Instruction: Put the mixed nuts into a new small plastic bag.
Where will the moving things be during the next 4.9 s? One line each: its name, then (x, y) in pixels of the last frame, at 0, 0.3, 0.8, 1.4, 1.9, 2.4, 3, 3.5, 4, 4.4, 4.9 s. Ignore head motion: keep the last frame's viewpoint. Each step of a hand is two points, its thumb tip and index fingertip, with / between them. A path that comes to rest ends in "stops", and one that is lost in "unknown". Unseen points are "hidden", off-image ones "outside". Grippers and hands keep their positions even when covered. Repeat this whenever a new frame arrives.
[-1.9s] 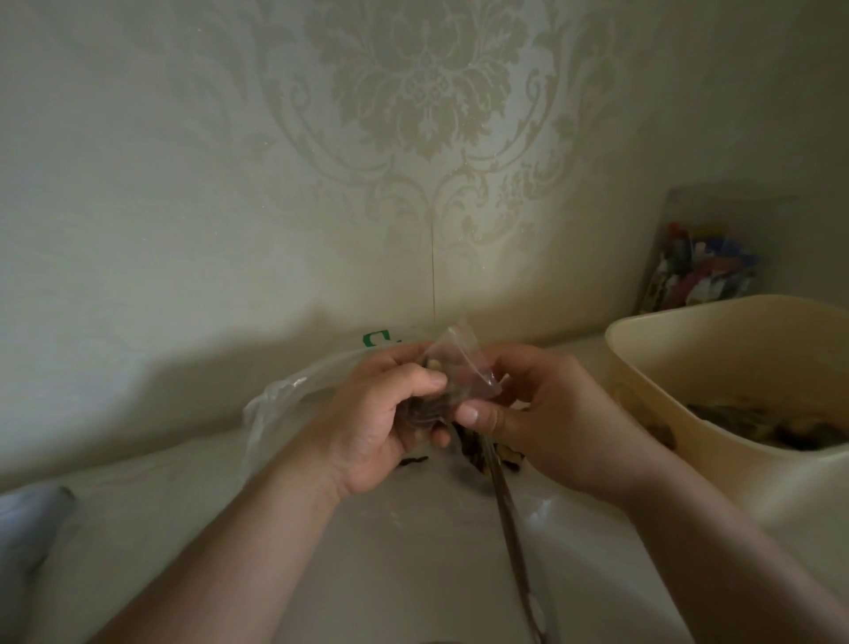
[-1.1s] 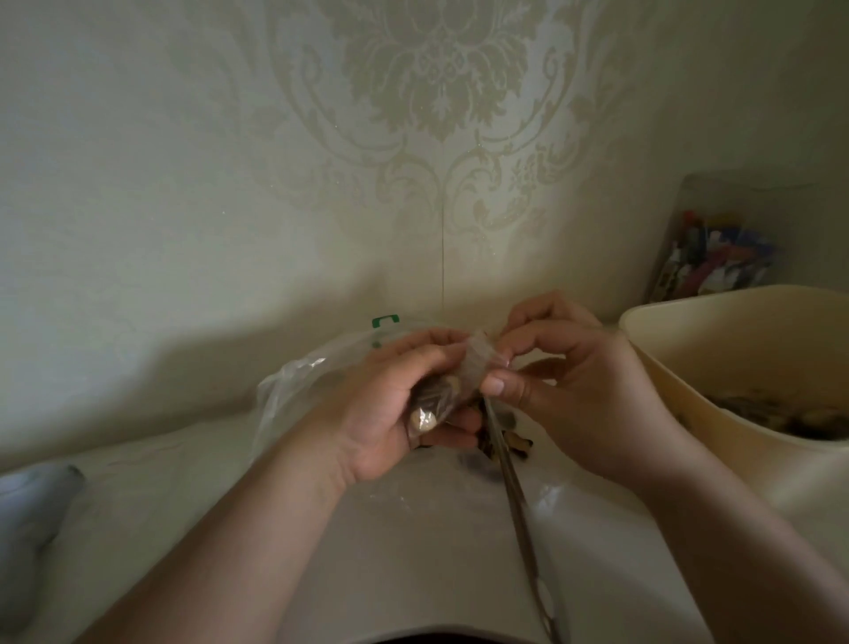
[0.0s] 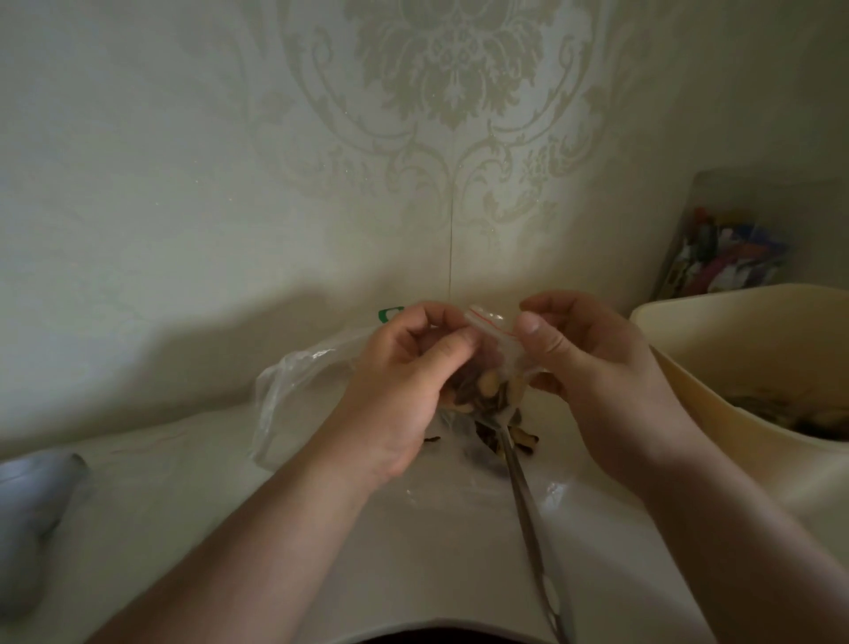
small zip bag of mixed nuts: (486, 367) (488, 359) (491, 361) (487, 362) (491, 363) (493, 364) (491, 365) (490, 371) (490, 375) (503, 362) (507, 335)
left hand: (475, 336)/(477, 335) (468, 321)/(477, 319) (466, 322)/(480, 325) (457, 320)/(479, 326) (474, 324)/(501, 324) (470, 329)/(484, 334) (473, 333)/(483, 332) (481, 335)/(489, 336) (477, 337)/(489, 333) (486, 332)/(499, 325) (512, 316)/(512, 266)
right hand: (521, 319)/(516, 314) (505, 339)/(501, 325) (524, 320)/(515, 329) (514, 323)/(513, 332) (507, 329)/(501, 333) (509, 328)/(506, 332) (511, 329)/(505, 333) (499, 332)/(499, 334) (500, 333)/(501, 341) (529, 315)/(520, 335) (525, 305)/(500, 314)

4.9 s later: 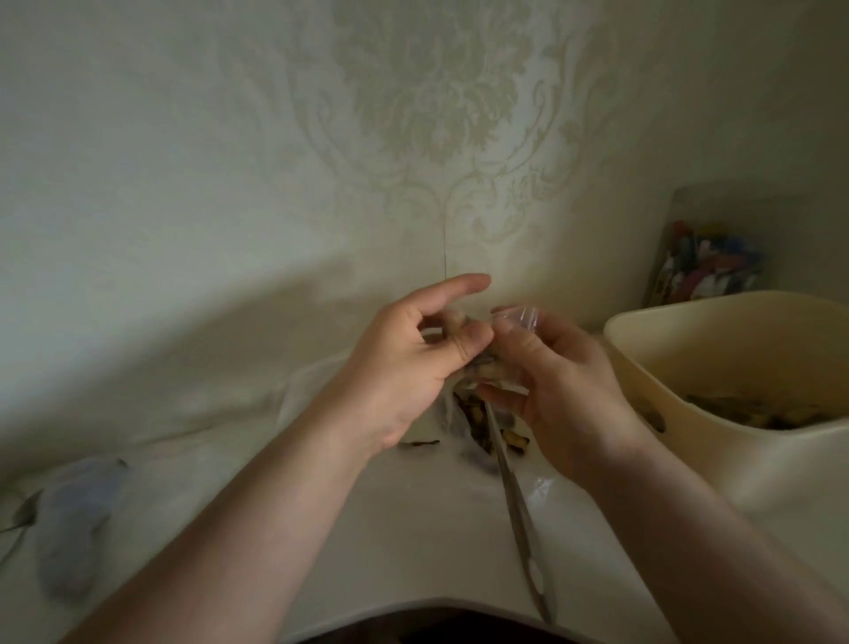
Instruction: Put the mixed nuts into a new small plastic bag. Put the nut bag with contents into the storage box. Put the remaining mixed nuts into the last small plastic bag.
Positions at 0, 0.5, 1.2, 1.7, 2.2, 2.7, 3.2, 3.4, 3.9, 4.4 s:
small zip bag of mixed nuts: (488, 345) (642, 258) hidden hidden hidden hidden hidden hidden hidden hidden
long metal spoon: (513, 498) (513, 498) (513, 498) (513, 498) (520, 491) (537, 393) (527, 361) (528, 357) (541, 350) (498, 346)
large clear plastic bag with green print: (418, 425) (418, 425) (418, 425) (418, 425) (405, 408) (465, 363) (489, 345) (476, 345) (471, 345) (450, 350)
left hand: (489, 329)/(491, 285) (618, 201)/(606, 221) (653, 320)/(643, 339) (376, 436)/(396, 430) (339, 472)/(342, 419) (370, 291)/(361, 264) (343, 381)/(355, 344) (427, 470)/(420, 394) (414, 394)/(383, 373) (458, 424)/(439, 431)
right hand: (502, 319)/(484, 327) (700, 219)/(641, 236) (690, 381)/(677, 379) (494, 422)/(475, 416) (530, 499)/(496, 501) (534, 396)/(524, 410) (533, 362)/(505, 359) (533, 357)/(510, 363) (526, 330)/(528, 361) (503, 337)/(489, 352)

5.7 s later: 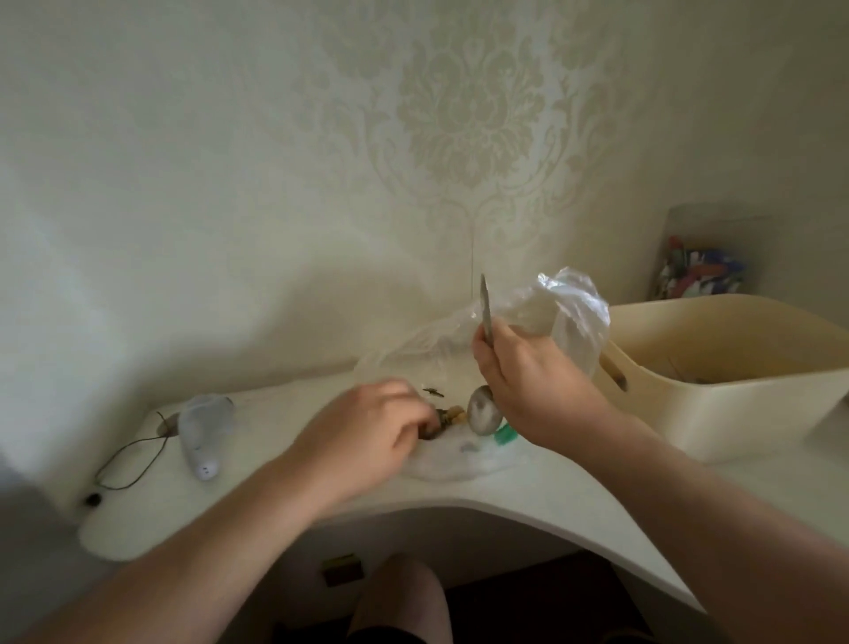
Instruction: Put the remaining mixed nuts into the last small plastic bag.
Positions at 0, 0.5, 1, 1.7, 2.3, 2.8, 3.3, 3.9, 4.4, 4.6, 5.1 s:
small clear zip bag: (495, 435) (495, 435) (495, 435) (495, 435) (495, 435) (448, 423) (396, 410) (492, 380) (483, 389) (486, 375) (488, 387)
long metal spoon: (488, 348) (508, 388) (522, 381) (532, 331) (517, 328) (533, 335) (539, 354) (551, 490) stops
large clear plastic bag with green print: (471, 372) (482, 347) (484, 342) (485, 347) (470, 357) (492, 345) (488, 345) (517, 358) stops
left hand: (411, 415)/(438, 422) (375, 375)/(402, 364) (329, 405)/(358, 393) (460, 351)/(429, 374) (428, 383)/(413, 371) (440, 363)/(444, 309) (430, 360)/(434, 320) (455, 375)/(487, 323) (497, 370)/(475, 345) (509, 368)/(488, 347) (491, 384)/(500, 347)
right hand: (479, 338)/(489, 362) (522, 419)/(492, 384) (530, 403)/(509, 377) (521, 340)/(528, 353) (514, 328)/(509, 351) (525, 339)/(521, 371) (524, 361)/(517, 365) (559, 410)/(520, 394) (462, 415)/(502, 411) (475, 402)/(490, 397) (513, 390)/(518, 398)

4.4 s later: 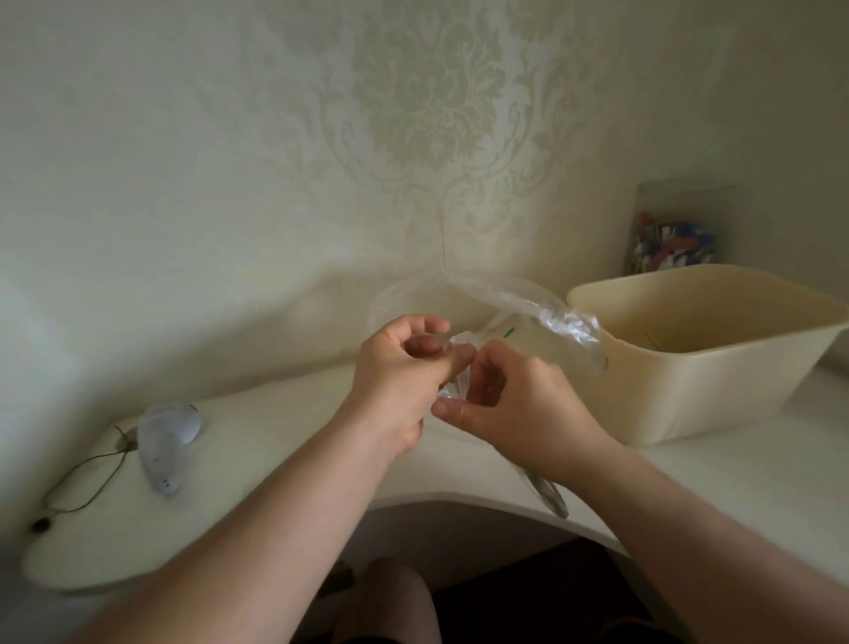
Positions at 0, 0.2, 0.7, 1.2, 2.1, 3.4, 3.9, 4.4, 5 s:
small clear zip bag: (455, 372) (448, 358) (442, 376) (427, 360) (402, 361) (453, 425) (423, 357) (427, 369) (425, 345)
long metal spoon: (533, 478) (533, 478) (533, 478) (533, 478) (493, 447) (494, 334) (506, 330) (505, 322) (518, 328)
large clear plastic bag with green print: (491, 332) (491, 332) (491, 332) (491, 332) (491, 332) (491, 332) (491, 332) (471, 352) (470, 364)
left hand: (471, 354)/(447, 329) (483, 350)/(460, 329) (465, 368)/(472, 328) (491, 388)/(474, 327) (454, 376)/(442, 337) (500, 426)/(477, 392) (442, 378)/(438, 326) (433, 377)/(439, 381) (453, 388)/(439, 336)
right hand: (436, 402)/(478, 395) (449, 388)/(465, 381) (489, 373)/(494, 381) (487, 342)/(484, 364) (519, 485)/(491, 480) (508, 317)/(489, 329) (510, 313)/(516, 348) (508, 304)/(514, 347) (533, 299)/(522, 320)

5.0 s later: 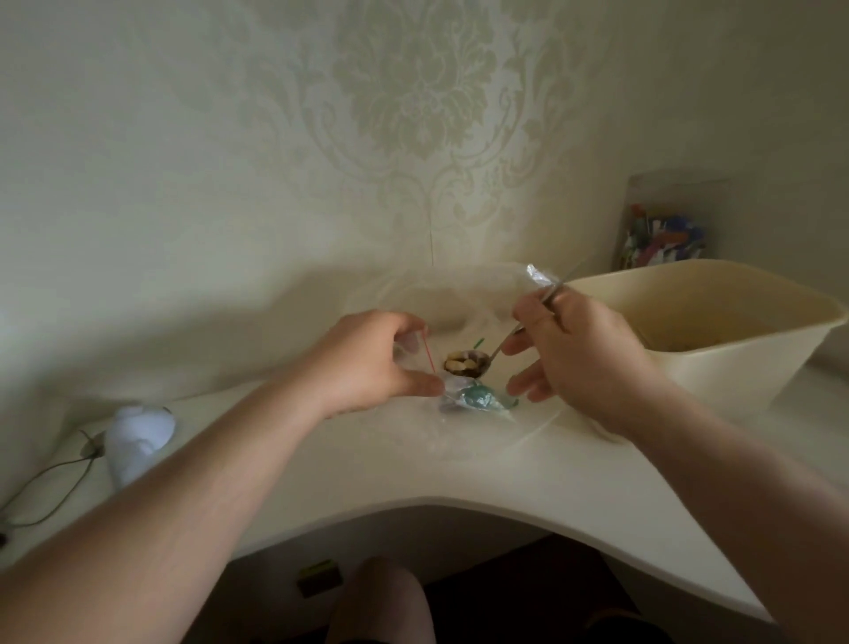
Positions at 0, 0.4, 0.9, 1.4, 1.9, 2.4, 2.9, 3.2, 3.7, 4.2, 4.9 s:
small clear zip bag: (414, 353) (427, 353) (453, 360) (456, 351) (457, 341) (443, 368) (430, 360) (433, 386) (446, 316) (431, 356) (436, 380)
long metal spoon: (515, 332) (545, 286) (520, 267) (495, 272) (493, 269) (514, 306) (531, 336) (527, 351) (540, 349) (558, 321) (536, 279)
large clear plastic bag with green print: (462, 361) (462, 361) (462, 361) (462, 361) (462, 361) (462, 361) (462, 361) (455, 369) (481, 340) (456, 372) (456, 372)
left hand: (442, 388)/(427, 334) (443, 358)/(434, 313) (485, 377)/(467, 364) (487, 361)/(443, 316) (490, 343)/(470, 320) (464, 375)/(457, 385) (436, 361)/(425, 322) (441, 409)/(427, 353) (463, 334)/(455, 276) (446, 361)/(446, 298) (465, 387)/(444, 354)
right hand: (525, 296)/(514, 318) (563, 236)/(551, 268) (512, 244)/(507, 278) (480, 261)/(495, 288) (488, 256)/(502, 279) (511, 300)/(510, 316) (523, 329)/(531, 347) (519, 340)/(526, 367) (524, 334)/(524, 348) (553, 296)/(550, 327) (530, 246)/(533, 276)

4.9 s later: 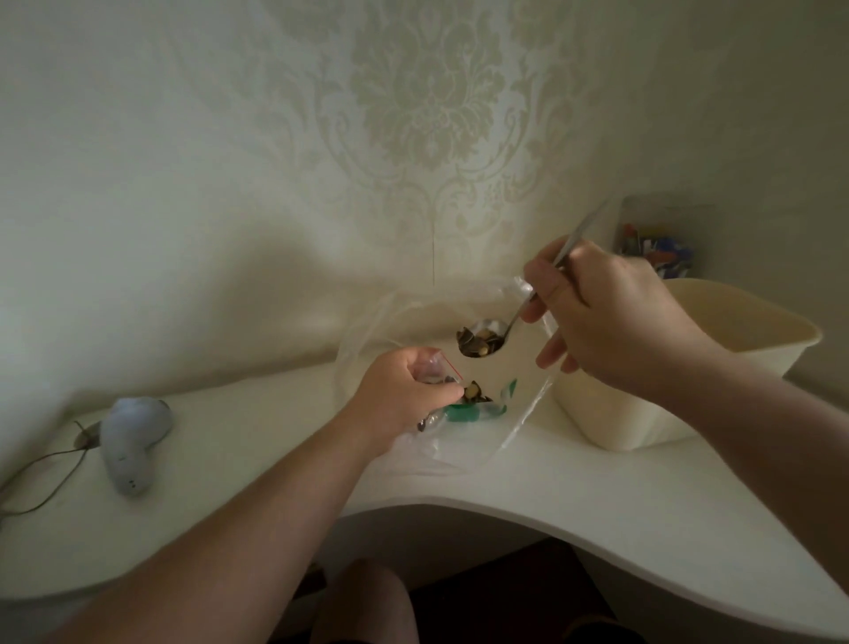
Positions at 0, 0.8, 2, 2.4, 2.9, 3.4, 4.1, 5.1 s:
small clear zip bag: (434, 382) (441, 375) (453, 353) (441, 369) (438, 374) (443, 371) (426, 344) (429, 301)
long metal spoon: (537, 288) (480, 306) (547, 357) (558, 357) (566, 314) (495, 339) (483, 391) (488, 389)
left hand: (462, 390)/(442, 358) (468, 372)/(445, 354) (464, 365)/(466, 353) (452, 386)/(453, 376) (459, 389)/(452, 364) (465, 376)/(452, 364) (441, 329)/(435, 316) (417, 271)/(459, 258)
right hand: (533, 257)/(533, 285) (472, 313)/(475, 303) (538, 343)/(537, 362) (566, 332)/(556, 343) (571, 286)/(561, 306) (490, 347)/(492, 330) (496, 419)/(471, 387) (444, 266)/(452, 256)

